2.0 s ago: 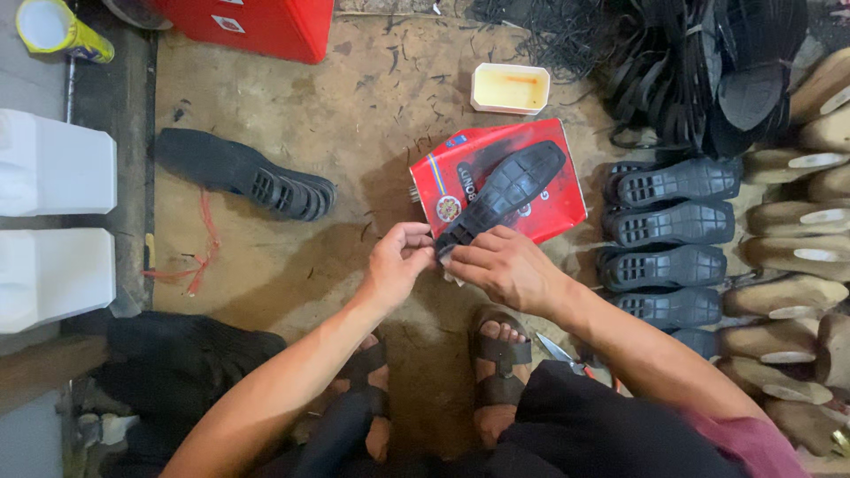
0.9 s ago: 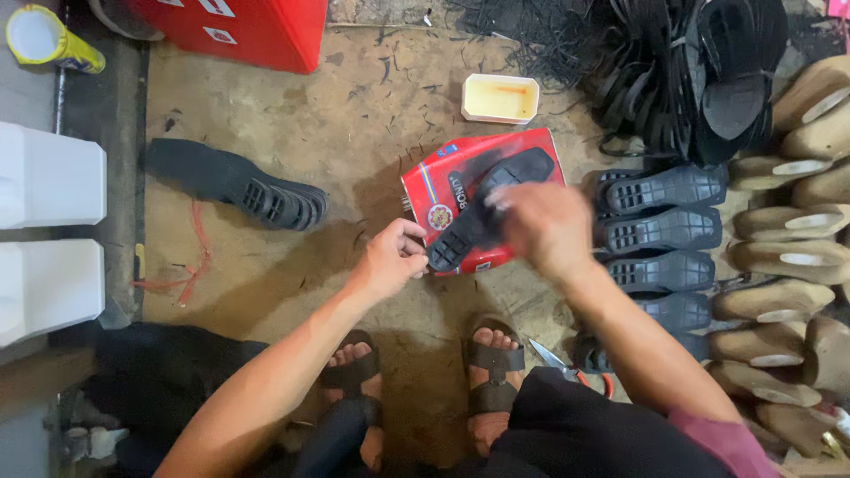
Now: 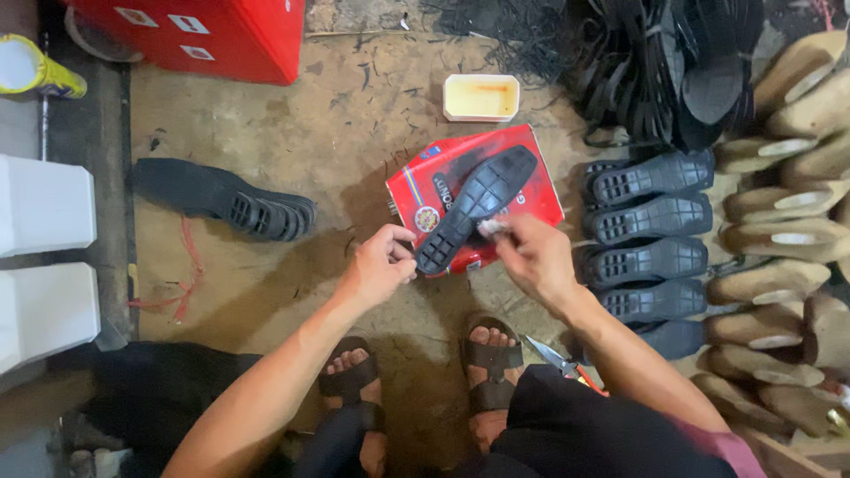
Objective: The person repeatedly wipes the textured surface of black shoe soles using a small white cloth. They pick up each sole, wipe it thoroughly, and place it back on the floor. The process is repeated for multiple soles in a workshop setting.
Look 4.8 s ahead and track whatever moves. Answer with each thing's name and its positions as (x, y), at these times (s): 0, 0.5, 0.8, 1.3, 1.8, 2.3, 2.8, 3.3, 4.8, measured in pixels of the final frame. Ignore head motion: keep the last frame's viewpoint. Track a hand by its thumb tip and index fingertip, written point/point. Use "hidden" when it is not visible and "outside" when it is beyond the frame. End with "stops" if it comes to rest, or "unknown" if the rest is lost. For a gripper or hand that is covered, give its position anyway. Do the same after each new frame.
small white cloth: (490, 228) (529, 231) (547, 244) (726, 379) (669, 388) (694, 273) (462, 181) (550, 165) (458, 223)
black shoe sole: (477, 208) (496, 237) (547, 286) (708, 379) (661, 377) (650, 336) stops
black shoe sole: hidden hidden hidden hidden hidden hidden (228, 185) (307, 162) (489, 196)
stack of black shoe soles: (223, 198) (223, 198) (223, 198) (223, 198) (223, 198) (223, 198) (243, 192) (313, 178) (322, 183)
left hand: (409, 263)/(410, 241) (439, 309)/(443, 281) (443, 348)/(450, 314) (424, 345)/(431, 316) (420, 345)/(426, 316) (213, 234)/(193, 226) (250, 178)/(259, 179) (317, 197)/(288, 168) (447, 273)/(449, 249)
right hand: (503, 238)/(502, 215) (512, 275)/(537, 235) (515, 309)/(561, 244) (669, 382)/(736, 383) (626, 392)/(677, 390) (666, 296)/(693, 271) (487, 223)/(460, 180) (541, 181)/(546, 150) (479, 225)/(470, 206)

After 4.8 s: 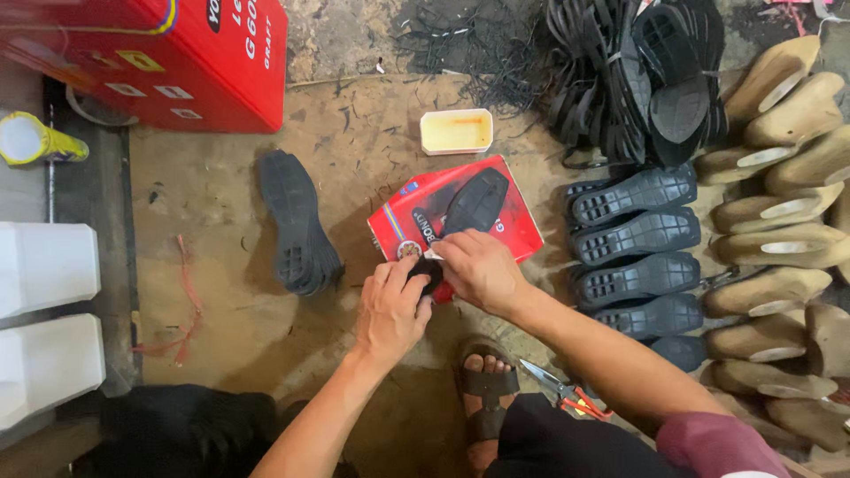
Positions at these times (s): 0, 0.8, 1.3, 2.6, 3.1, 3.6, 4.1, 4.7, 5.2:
small white cloth: (433, 252) (475, 127) (462, 125) (439, 234) (501, 163) (480, 193) (407, 276) (436, 291) (509, 176)
left hand: (426, 302)/(425, 278) (428, 297)/(424, 274) (429, 294)/(425, 274) (420, 296)/(415, 269) (421, 297)/(416, 270) (409, 291)/(400, 267) (404, 288)/(396, 271) stops
right hand: (454, 252)/(443, 234) (477, 127)/(473, 126) (458, 127)/(462, 123) (459, 235)/(447, 227) (507, 174)/(504, 164) (481, 207)/(476, 196) (427, 288)/(412, 272) (466, 290)/(442, 277) (512, 198)/(501, 185)

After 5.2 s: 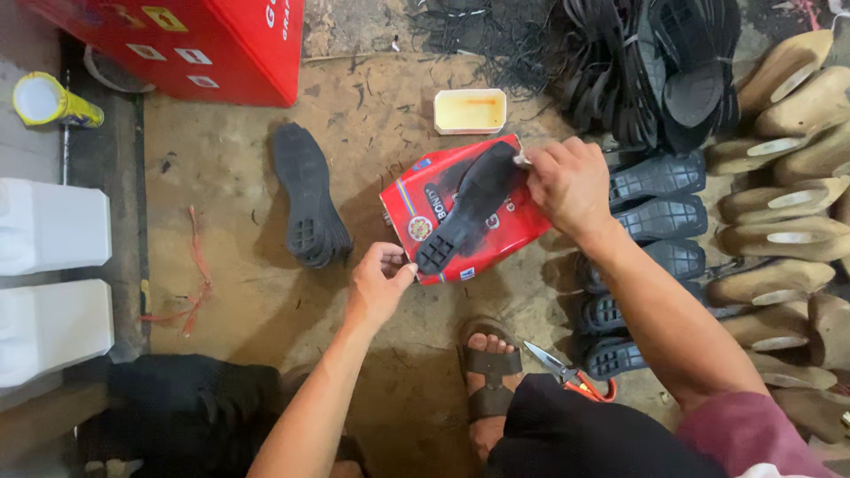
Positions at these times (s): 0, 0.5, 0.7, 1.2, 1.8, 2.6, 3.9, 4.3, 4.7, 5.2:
small white cloth: (522, 157) (506, 181) (502, 219) (572, 175) (733, 194) (740, 120) (594, 165) (497, 231) (489, 241) (491, 230)
black shoe sole: (469, 208) (467, 210) (470, 208) (500, 231) (649, 201) (650, 184) stops
left hand: (413, 268)/(401, 255) (414, 267)/(398, 251) (423, 270)/(417, 238) (475, 301)/(452, 259) (460, 300)/(450, 257) (454, 302)/(450, 268) (452, 299)/(453, 264) (447, 304)/(449, 264) (447, 301)/(448, 264) (318, 236)/(312, 221)
right hand: (525, 179)/(514, 166) (514, 200)/(507, 181) (509, 234)/(509, 204) (540, 223)/(582, 183) (674, 202)/(750, 188) (694, 126)/(751, 114) (576, 198)/(599, 180) (523, 211)/(528, 194) (504, 257)/(484, 234) (501, 243)/(495, 225)

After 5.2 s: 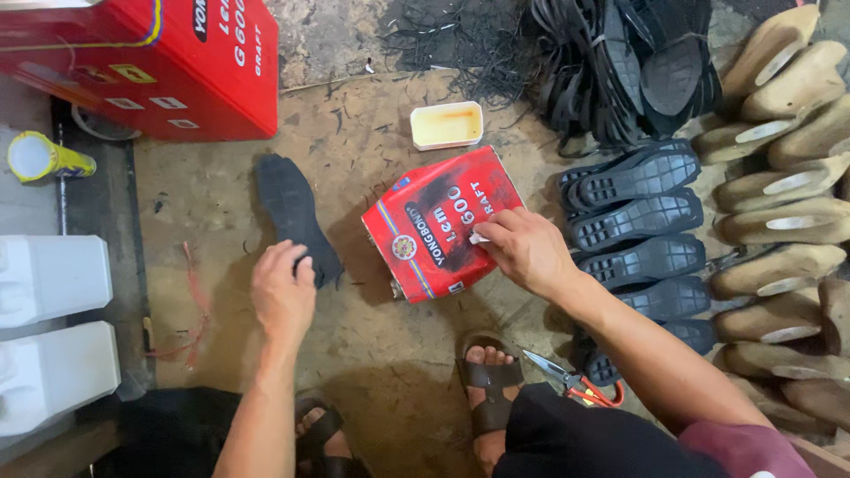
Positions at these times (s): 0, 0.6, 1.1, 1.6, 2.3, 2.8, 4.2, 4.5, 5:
small white cloth: (478, 238) (497, 183) (454, 180) (486, 183) (453, 210) (413, 280) (491, 129) (468, 237) (442, 338)
black shoe sole: (292, 215) (449, 220) (439, 232) (445, 223) (445, 213) (451, 204) (449, 213) (449, 214) (466, 221)
left hand: (308, 259)/(301, 244) (427, 293)/(426, 268) (423, 295)/(412, 269) (426, 294)/(414, 267) (411, 287)/(390, 252) (389, 275)/(379, 239) (399, 272)/(388, 239) (399, 275)/(391, 241) (439, 285)/(419, 248)
right hand: (488, 250)/(480, 233) (499, 192)/(498, 178) (458, 208)/(447, 194) (496, 194)/(489, 182) (460, 225)/(454, 212) (436, 288)/(410, 276) (489, 144)/(485, 135) (484, 253)/(473, 238) (459, 347)/(446, 333)

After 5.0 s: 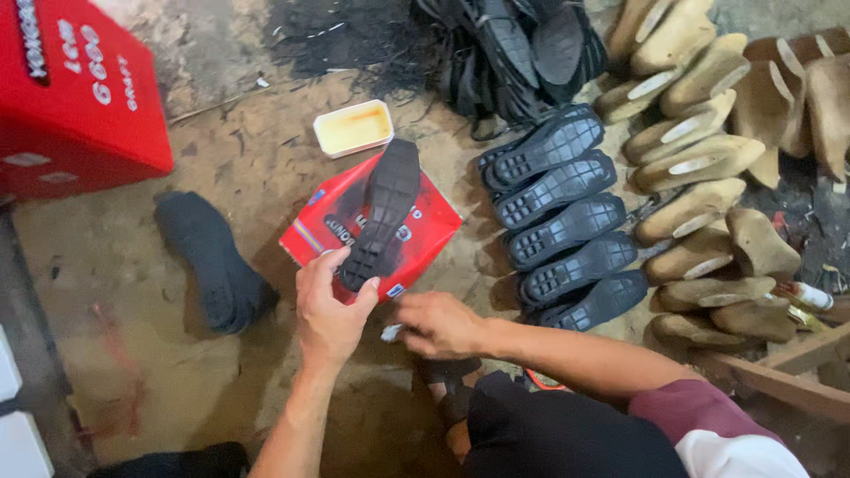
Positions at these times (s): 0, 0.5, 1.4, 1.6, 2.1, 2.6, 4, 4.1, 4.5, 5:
small white cloth: (392, 332) (397, 327) (406, 316) (403, 297) (381, 108) (367, 109) (392, 157) (400, 155) (388, 153) (398, 166)
black shoe sole: (382, 212) (575, 202) (550, 175) stops
black shoe sole: (206, 258) (206, 258) (206, 258) (206, 258) (214, 238) (214, 231) (362, 224) (363, 218) stops
left hand: (373, 281)/(345, 248) (534, 247)/(536, 217) (386, 230)/(381, 195) (239, 307)/(223, 269) (263, 291)/(242, 267) (230, 281)/(216, 263) (352, 304)/(342, 273) (354, 304)/(345, 271) (349, 301)/(346, 270) (347, 301)/(344, 271)
right hand: (409, 338)/(393, 326) (411, 375)/(406, 363) (419, 321)/(405, 309) (414, 303)/(398, 291) (383, 117)/(379, 104) (361, 111)/(370, 108) (396, 163)/(394, 153) (401, 167)/(395, 159) (393, 179)/(386, 169) (411, 179)/(401, 166)

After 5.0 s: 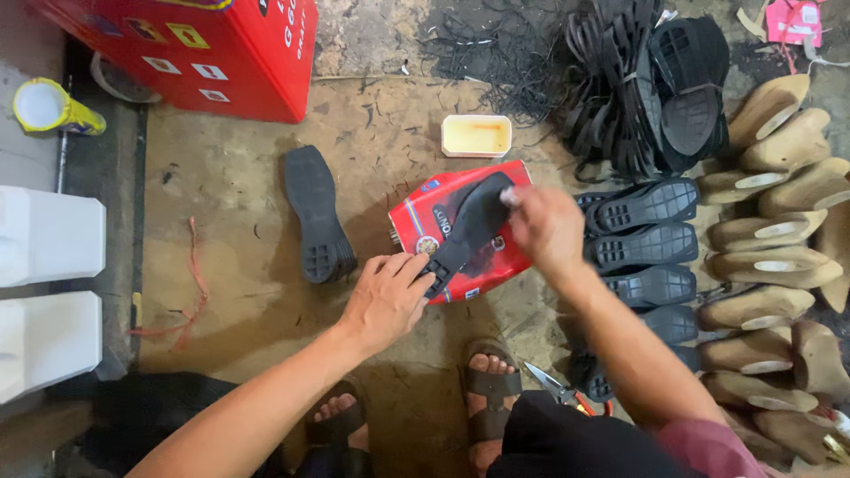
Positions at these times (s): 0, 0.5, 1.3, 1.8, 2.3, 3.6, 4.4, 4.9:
small white cloth: (509, 197) (467, 229) (451, 289) (502, 213) (509, 161) (502, 248) (611, 229) (722, 306)
black shoe sole: (466, 232) (468, 228) (469, 226) (468, 228) (468, 229) (468, 228) (568, 260) (639, 302)
left hand: (423, 304)/(430, 276) (420, 293)/(416, 260) (411, 277)/(406, 258) (411, 278)/(407, 258) (409, 279)/(406, 260) (428, 299)/(430, 251) (437, 332)/(430, 286) (331, 290)/(318, 253)
right hand: (516, 211)/(513, 197) (478, 242)/(473, 224) (478, 295)/(449, 282) (508, 231)/(501, 215) (524, 179)/(520, 167) (500, 260)/(504, 234) (561, 276)/(629, 228) (670, 308)/(738, 310)

